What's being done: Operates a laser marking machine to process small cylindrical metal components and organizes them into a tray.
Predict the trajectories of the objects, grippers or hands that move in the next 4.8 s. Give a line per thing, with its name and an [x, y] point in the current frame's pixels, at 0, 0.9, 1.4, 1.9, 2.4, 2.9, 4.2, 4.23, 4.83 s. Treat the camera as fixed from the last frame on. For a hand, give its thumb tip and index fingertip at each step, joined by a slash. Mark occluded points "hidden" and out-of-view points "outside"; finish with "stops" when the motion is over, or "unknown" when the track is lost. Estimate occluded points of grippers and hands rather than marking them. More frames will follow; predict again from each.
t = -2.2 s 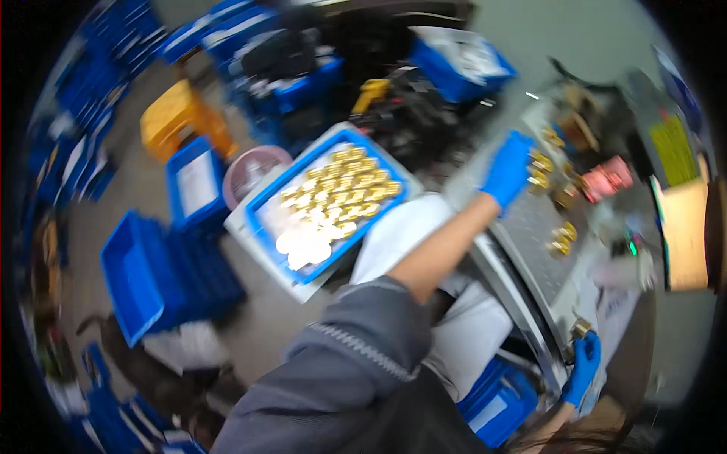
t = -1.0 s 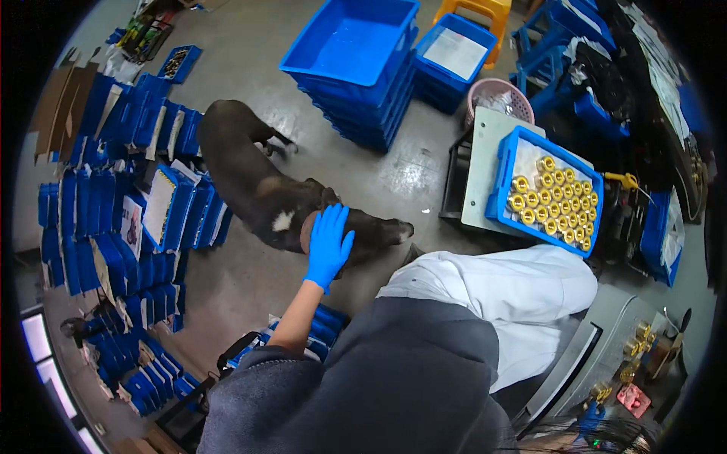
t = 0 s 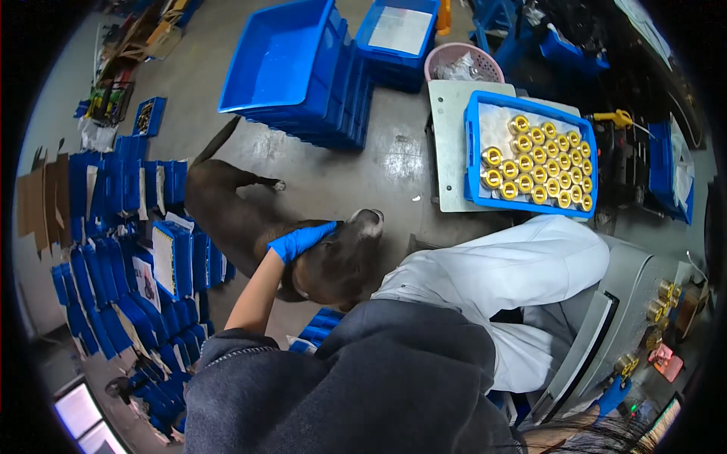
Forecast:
brass cylindrical fitting: [626, 364] [626, 363] [640, 388] [642, 430] [661, 372] [662, 357] [661, 360] [661, 361] [658, 343]
brass cylindrical fitting: [653, 336] [653, 336] [653, 336] [653, 336] [661, 331] [654, 286] [659, 285] [658, 285] hidden
bunch of brass fittings: [663, 302] [663, 302] [663, 302] [663, 302] [663, 302] [663, 302] [663, 302] [663, 302] [651, 268]
left hand: [331, 223]/[339, 226] [392, 210]/[400, 217] [353, 134]/[359, 128] [657, 330]/[674, 330] [653, 333]/[667, 328] [644, 285]/[662, 285] [650, 288]/[664, 280] [650, 288]/[664, 280] [649, 295]/[651, 291]
right hand: [619, 375]/[624, 375] [609, 389]/[617, 386] [604, 374]/[611, 386] [630, 388]/[626, 390] [660, 338]/[658, 327] [658, 328]/[654, 322] [650, 337]/[653, 323] [650, 337]/[653, 323] [642, 342]/[649, 333]

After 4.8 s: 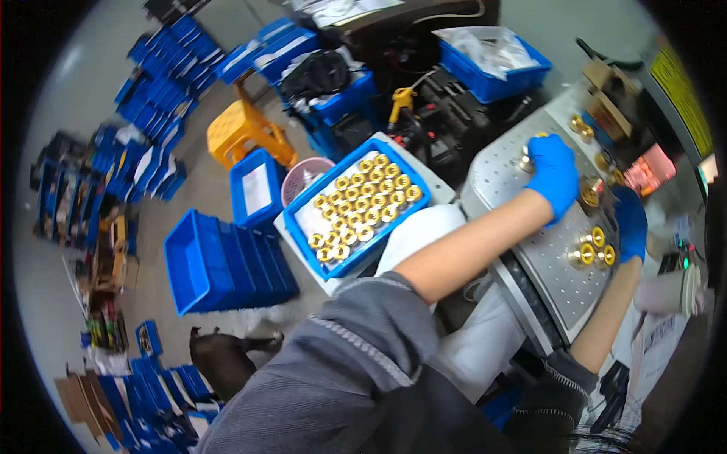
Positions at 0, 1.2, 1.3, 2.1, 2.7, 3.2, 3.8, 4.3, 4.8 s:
brass cylindrical fitting: [593, 193] [600, 196] [601, 198] [595, 200] [595, 200] [595, 200] [599, 201] [561, 151] [558, 154]
brass cylindrical fitting: hidden [316, 197] [307, 213] hidden hidden hidden hidden hidden hidden
bunch of brass fittings: [534, 153] [323, 192] [308, 208] [321, 221] hidden hidden hidden hidden hidden
brass cylindrical fitting: [583, 255] [583, 255] [583, 255] [583, 255] [583, 255] [586, 257] [611, 188] [593, 196] [591, 201]
left hand: [559, 172]/[558, 166] [318, 196]/[326, 193] [304, 218]/[311, 216] [332, 232]/[335, 227] [373, 210]/[378, 185] [588, 186]/[599, 163] [585, 201]/[592, 181] [557, 163]/[559, 140] [555, 166]/[555, 145]
right hand: [620, 204]/[617, 189] [620, 206]/[617, 195] [627, 209]/[623, 196] [636, 205]/[630, 195] [616, 262]/[626, 251] [571, 263]/[584, 261] [610, 191]/[612, 172] [601, 171]/[592, 184] [592, 170]/[588, 193]

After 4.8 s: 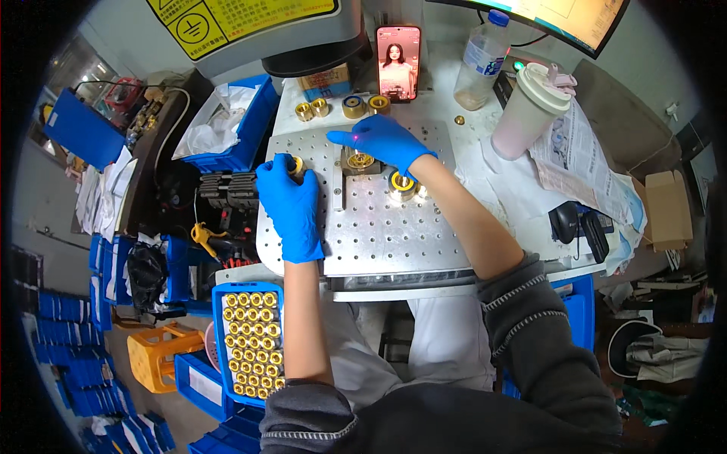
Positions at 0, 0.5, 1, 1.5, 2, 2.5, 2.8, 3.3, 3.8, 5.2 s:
brass cylindrical fitting: [360, 158] [355, 156] [355, 156] [355, 156] [355, 156] [355, 156] [355, 156] [355, 156] [355, 156] [313, 161]
brass cylindrical fitting: [424, 188] [424, 188] [428, 174] [430, 167] [431, 159] [393, 122] [386, 115] [388, 109] [388, 116] [359, 152]
left hand: [308, 174]/[288, 161] [307, 161]/[282, 160] [304, 163]/[282, 162] [303, 164]/[281, 161] [304, 167]/[280, 160] [310, 173]/[283, 151] [306, 171]/[278, 149] [305, 171]/[275, 150] [296, 174]/[272, 158] [324, 168]/[311, 159]
right hand: [329, 141]/[357, 151] [387, 128]/[401, 130] [417, 156]/[429, 172] [418, 141]/[433, 161] [419, 142]/[423, 152] [390, 105]/[378, 103] [388, 105]/[375, 99] [388, 103]/[379, 94] [375, 127]/[381, 104] [353, 134]/[349, 141]

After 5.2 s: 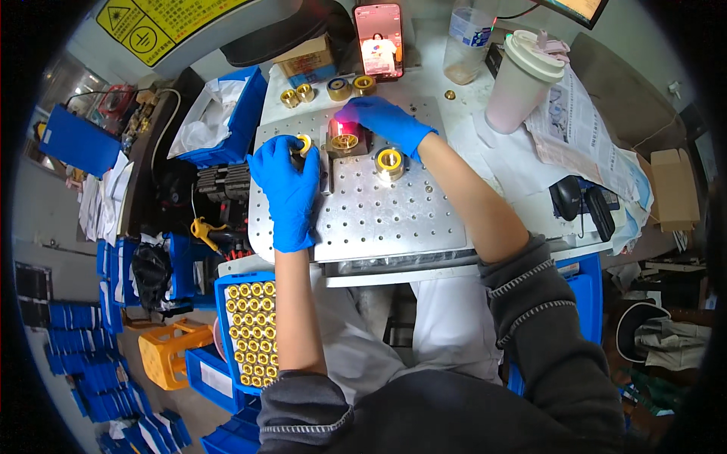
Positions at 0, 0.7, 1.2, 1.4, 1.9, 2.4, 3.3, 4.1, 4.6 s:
brass cylindrical fitting: [301, 145] [332, 130] [321, 136] [317, 138] [306, 144] stops
brass cylindrical fitting: [344, 133] [348, 137] [348, 137] [348, 137] [348, 137] [348, 137] [348, 137] [349, 132] [296, 173]
brass cylindrical fitting: [390, 162] [425, 155] [434, 140] [400, 155] [403, 152] [390, 119] [386, 105] [365, 100] [346, 125]
left hand: [313, 152]/[298, 144] [331, 129]/[316, 129] [328, 123]/[315, 126] [314, 145]/[306, 145] [306, 139]/[300, 138] [308, 141]/[302, 138] [308, 142]/[302, 138] [351, 140]/[332, 117] [312, 186]/[294, 173]
right hand: [340, 115]/[337, 122] [432, 137]/[436, 136] [426, 115]/[438, 121] [400, 129]/[417, 134] [393, 137]/[412, 140] [386, 89]/[378, 100] [391, 85]/[380, 97] [369, 85]/[362, 92] [343, 107]/[338, 109]

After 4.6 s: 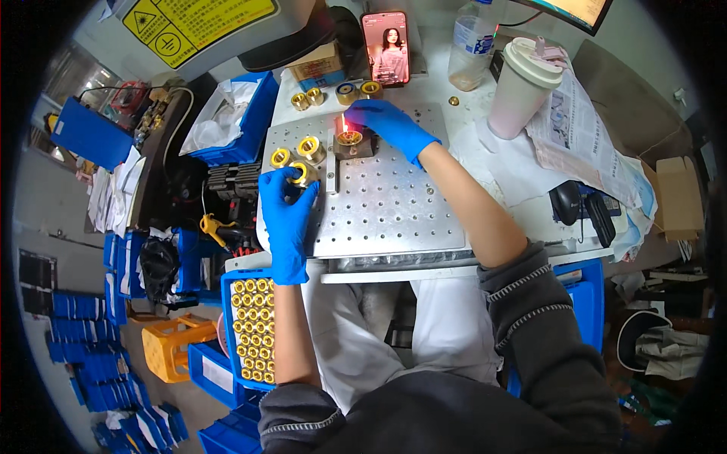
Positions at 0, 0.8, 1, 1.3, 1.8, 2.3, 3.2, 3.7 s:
left hand: [316, 188]/[299, 174] [316, 188]/[303, 173] [316, 185]/[301, 169] [296, 181]/[279, 161] [296, 173]/[278, 151] [314, 182]/[294, 160] [311, 189]/[284, 168] [304, 190]/[279, 169]
right hand: [348, 113]/[343, 115] [347, 119]/[355, 117] [368, 103]/[369, 104] [415, 171]/[421, 159] [534, 376]/[536, 369] [544, 292]/[541, 288] [380, 117]/[378, 115] [375, 115]/[372, 118]

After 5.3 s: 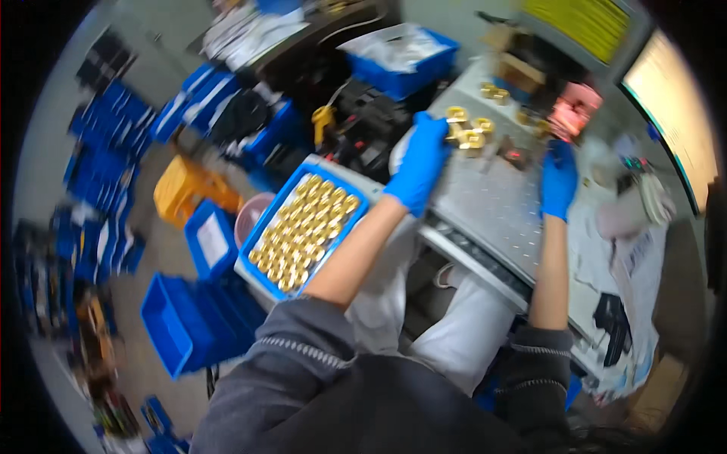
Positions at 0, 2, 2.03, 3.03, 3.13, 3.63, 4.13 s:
brass cylindrical fitting: [456, 117] hidden hidden [275, 221] [275, 223] hidden hidden
brass cylindrical fitting: [482, 126] [482, 126] [479, 127] [301, 202] [299, 201] hidden hidden
brass cylindrical fitting: [471, 142] [450, 125] [457, 124] [269, 234] [269, 236] hidden hidden
brass cylindrical fitting: [511, 153] [465, 143] [476, 141] [305, 205] [304, 207] hidden hidden
left hand: [442, 149]/[437, 131] [452, 137]/[451, 118] [457, 136]/[455, 119] [285, 226]/[277, 221] [285, 229]/[276, 225] [296, 224]/[275, 212] [301, 205]/[286, 189]
right hand: [547, 149]/[547, 143] [442, 160]/[452, 140] [467, 137]/[481, 110] [296, 206]/[291, 198] [297, 211]/[292, 202] [301, 207]/[297, 190] [338, 256]/[336, 228]

